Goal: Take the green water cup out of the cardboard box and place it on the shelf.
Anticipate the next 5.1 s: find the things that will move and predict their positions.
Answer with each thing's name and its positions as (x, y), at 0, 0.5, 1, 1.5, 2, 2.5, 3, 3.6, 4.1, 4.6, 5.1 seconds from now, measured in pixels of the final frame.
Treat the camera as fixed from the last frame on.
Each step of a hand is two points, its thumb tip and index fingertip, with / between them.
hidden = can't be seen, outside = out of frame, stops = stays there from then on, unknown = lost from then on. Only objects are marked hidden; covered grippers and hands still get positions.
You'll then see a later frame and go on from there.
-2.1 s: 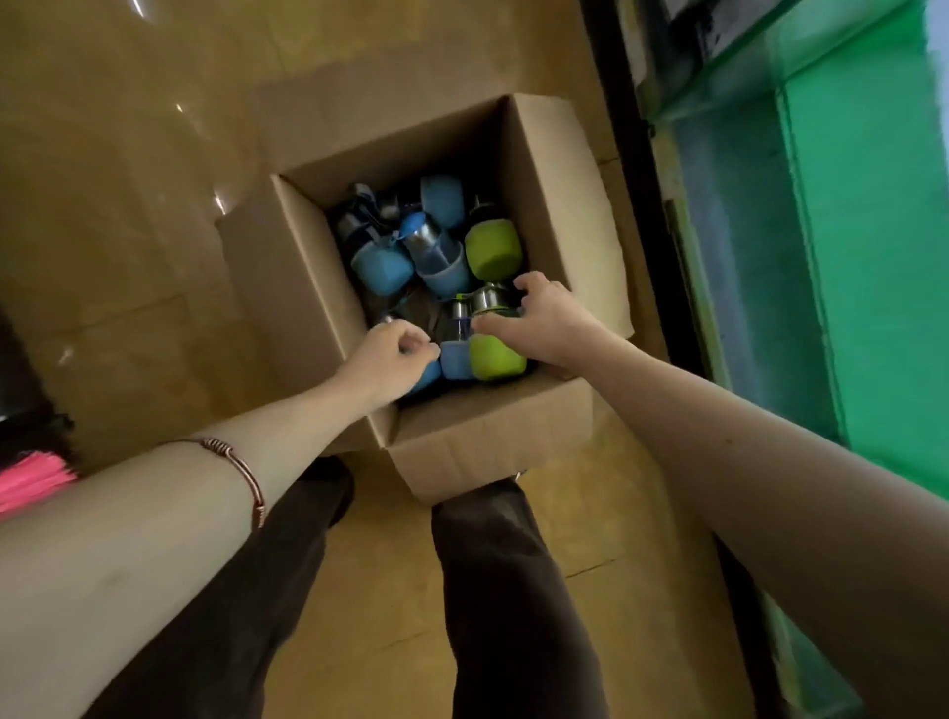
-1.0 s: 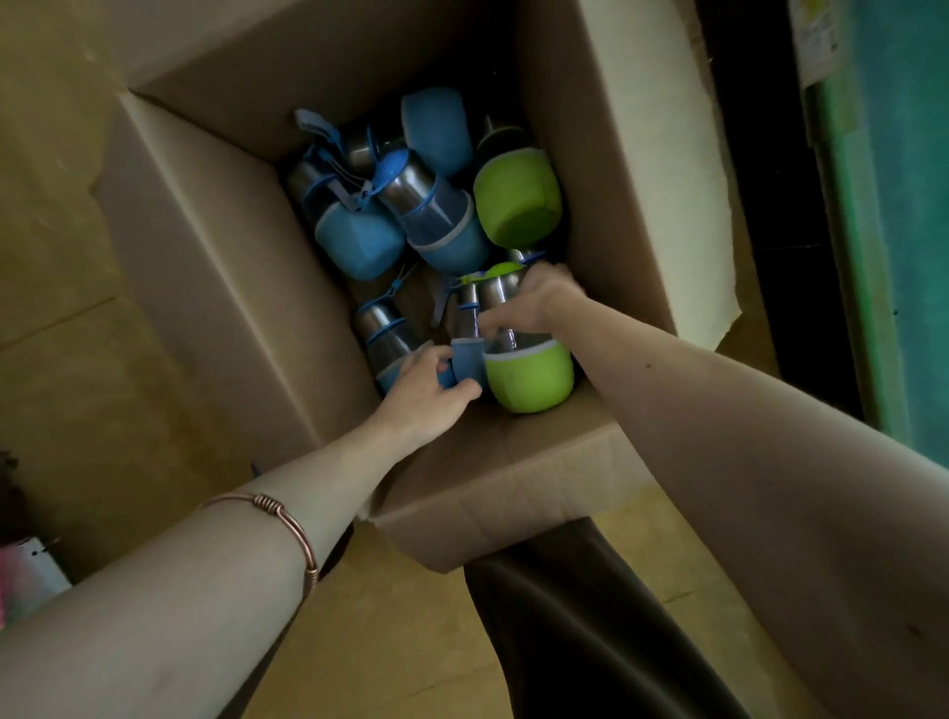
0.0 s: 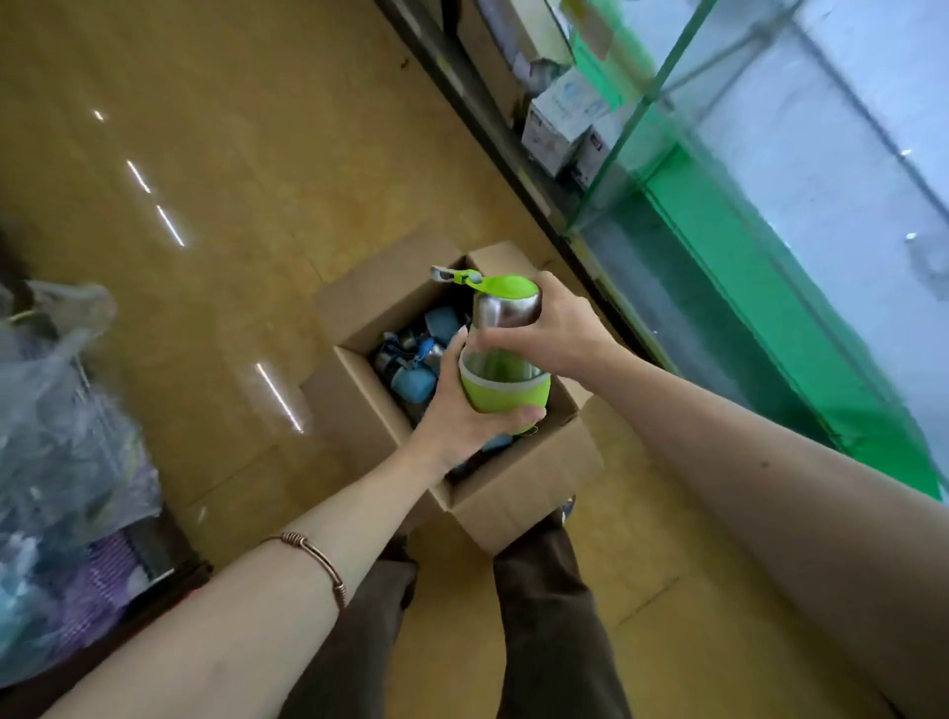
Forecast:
green-sleeved glass water cup: (504, 348) (646, 295) hidden hidden hidden hidden hidden hidden hidden hidden hidden
left hand: (534, 419)/(477, 337) (652, 542)/(591, 241) unknown

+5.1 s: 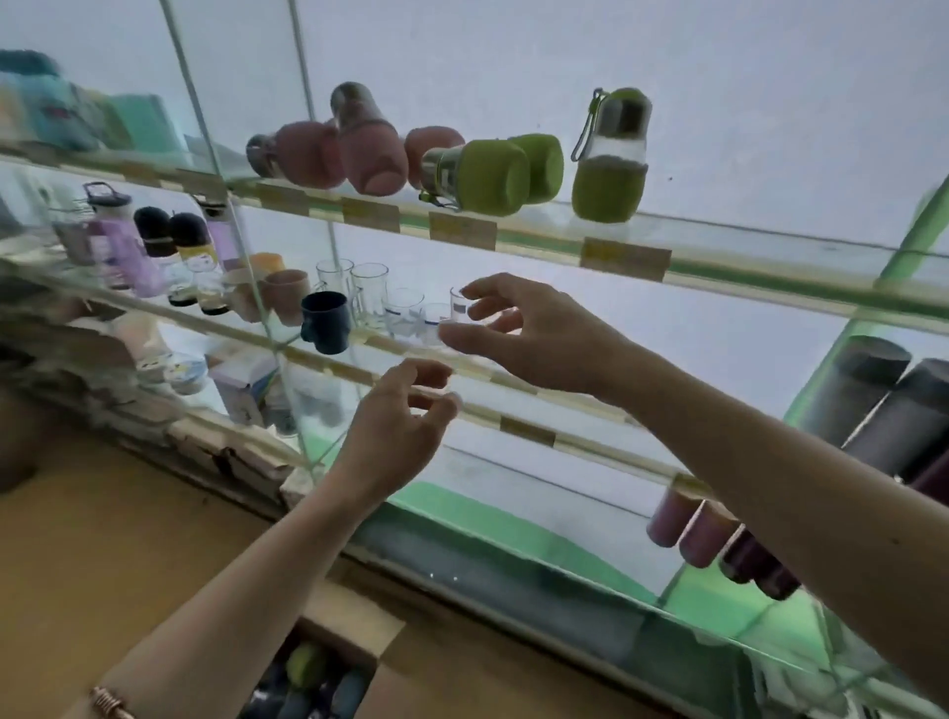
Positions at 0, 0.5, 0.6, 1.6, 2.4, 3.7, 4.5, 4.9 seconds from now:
green-sleeved glass water cup: (307, 663) (307, 663) (307, 663) (307, 663) (299, 672) (291, 695) (233, 645) (195, 601)
left hand: (455, 383)/(454, 363) (240, 485)/(242, 464) (192, 497)/(199, 479) (202, 655)/(201, 662) (270, 683)/(260, 680) (274, 654)/(269, 689) (218, 602)/(218, 609) (148, 576)/(165, 552)
right hand: (437, 321)/(455, 285) (169, 443)/(214, 401) (120, 462)/(173, 422) (206, 632)/(231, 604) (283, 695)/(302, 650) (276, 713)/(294, 665) (197, 688)/(248, 630) (140, 671)/(217, 588)

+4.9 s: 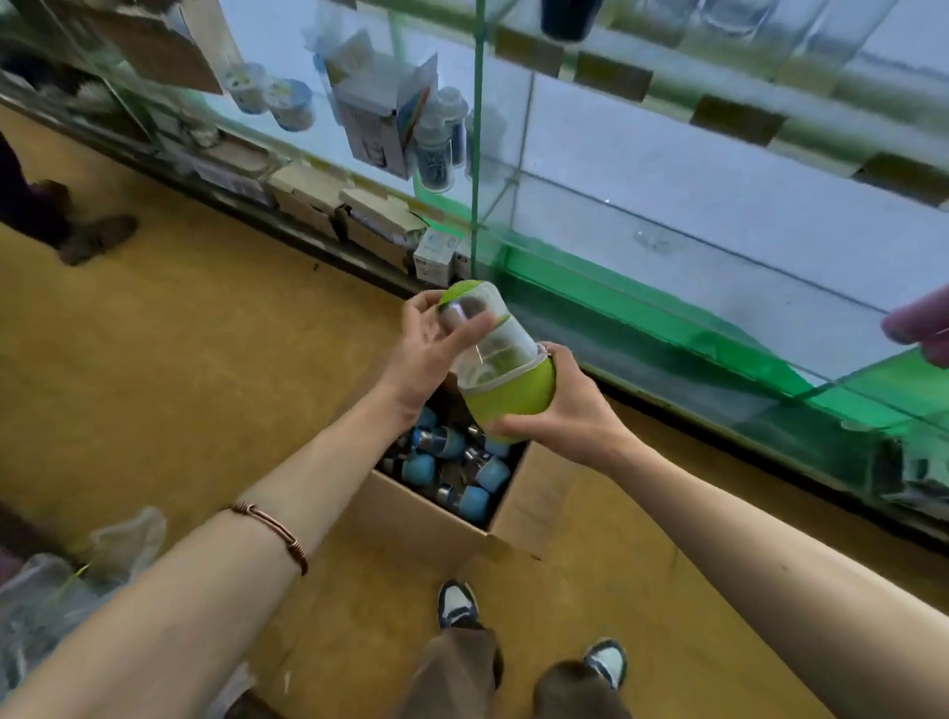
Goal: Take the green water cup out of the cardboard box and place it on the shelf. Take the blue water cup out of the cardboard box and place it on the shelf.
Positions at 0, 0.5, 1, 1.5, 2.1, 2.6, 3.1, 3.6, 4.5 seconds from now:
green-sleeved glass water cup: (498, 357) (709, 294) outside outside outside outside outside outside outside
left hand: (498, 327)/(455, 301) outside/(808, 222) unknown
right hand: (490, 423)/(527, 347) (859, 505)/outside outside unknown

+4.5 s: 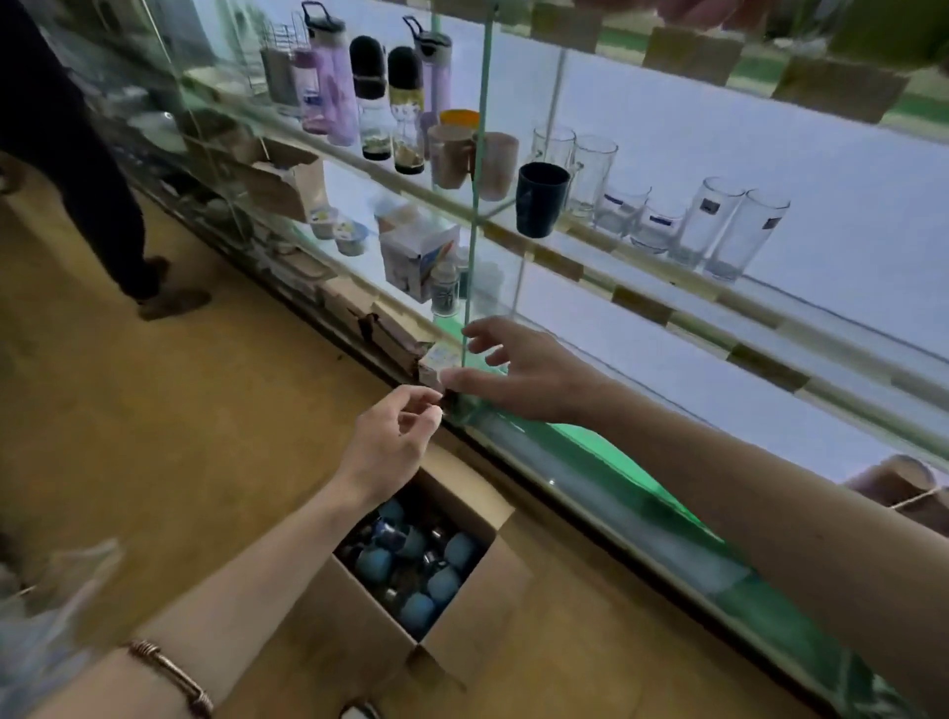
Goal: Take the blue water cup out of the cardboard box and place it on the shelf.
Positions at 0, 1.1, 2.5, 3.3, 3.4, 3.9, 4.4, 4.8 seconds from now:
blue-sleeved glass water cup: (400, 540) (400, 540) (398, 537) (396, 509) (397, 501) (419, 431) (531, 378) (908, 342)
left hand: (438, 403)/(445, 397) (381, 509)/(370, 504) (397, 523)/(373, 532) (400, 493)/(391, 496) (404, 480)/(390, 484) (428, 425)/(413, 405) (555, 359)/(543, 326) outside/(904, 193)
right hand: (437, 368)/(456, 324) (394, 510)/(404, 480) (402, 561)/(410, 528) (397, 534)/(415, 500) (397, 529)/(413, 493) (398, 467)/(432, 433) (485, 434)/(549, 381) (862, 426)/outside

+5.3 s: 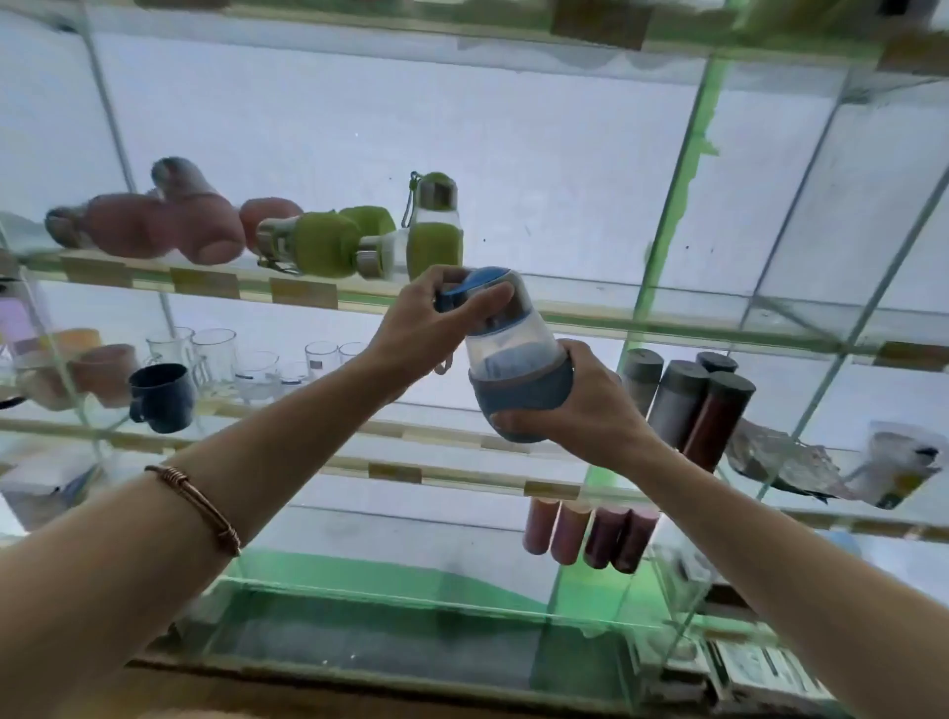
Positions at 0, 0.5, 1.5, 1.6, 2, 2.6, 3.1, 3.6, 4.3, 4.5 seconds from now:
blue-sleeved glass water cup: (513, 353) (574, 248) (503, 234) (502, 233) (508, 230) (524, 230) (524, 230) (524, 230) hidden hidden
left hand: (502, 285)/(481, 278) (575, 183)/(554, 173) (504, 193)/(499, 167) (501, 194)/(499, 164) (503, 198)/(508, 175) (514, 230)/(521, 205) (478, 298)/(477, 276) (273, 442)/(275, 428) outside outside
right hand: (497, 417)/(536, 353) (554, 288)/(591, 242) (486, 250)/(518, 227) (485, 249)/(520, 222) (502, 249)/(548, 210) (529, 259)/(579, 223) (503, 289)/(530, 248) (264, 410)/(291, 362) outside outside

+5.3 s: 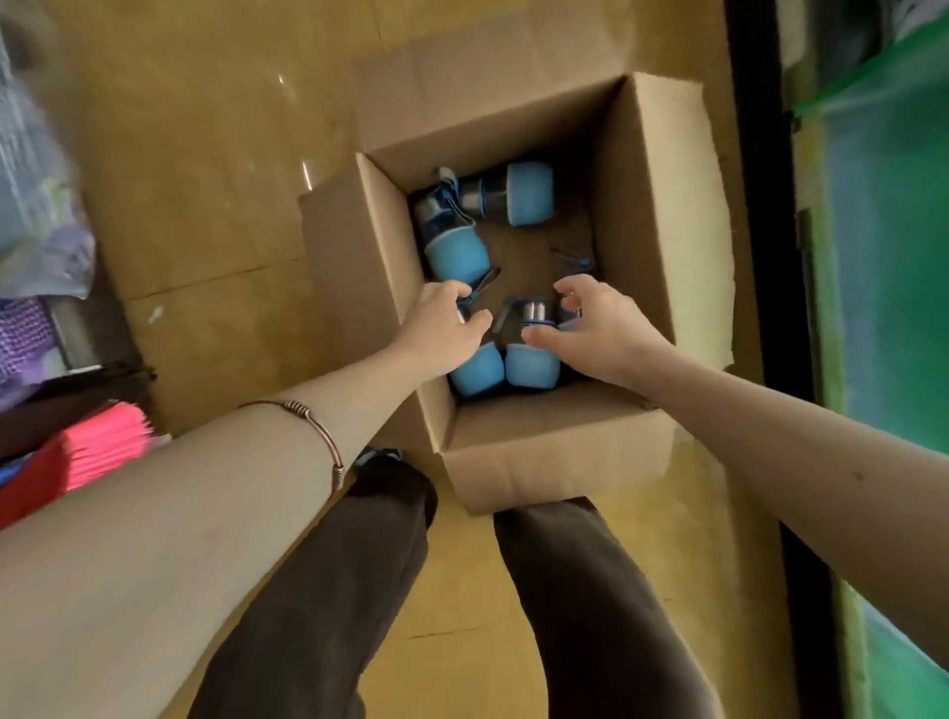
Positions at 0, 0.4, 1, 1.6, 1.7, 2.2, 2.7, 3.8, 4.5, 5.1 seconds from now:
blue-sleeved glass water cup: (473, 357) (473, 357) (462, 352) (478, 356) (481, 350) (520, 365) hidden hidden hidden hidden
left hand: (487, 309)/(467, 287) (479, 307)/(457, 289) (477, 316)/(454, 298) (510, 336)/(485, 319) (516, 324)/(488, 310) (568, 281)/(504, 277) unknown
right hand: (521, 329)/(553, 281) (472, 355)/(505, 319) (451, 387)/(492, 330) (457, 402)/(504, 351) (464, 403)/(509, 346) (479, 458)/(567, 337) unknown

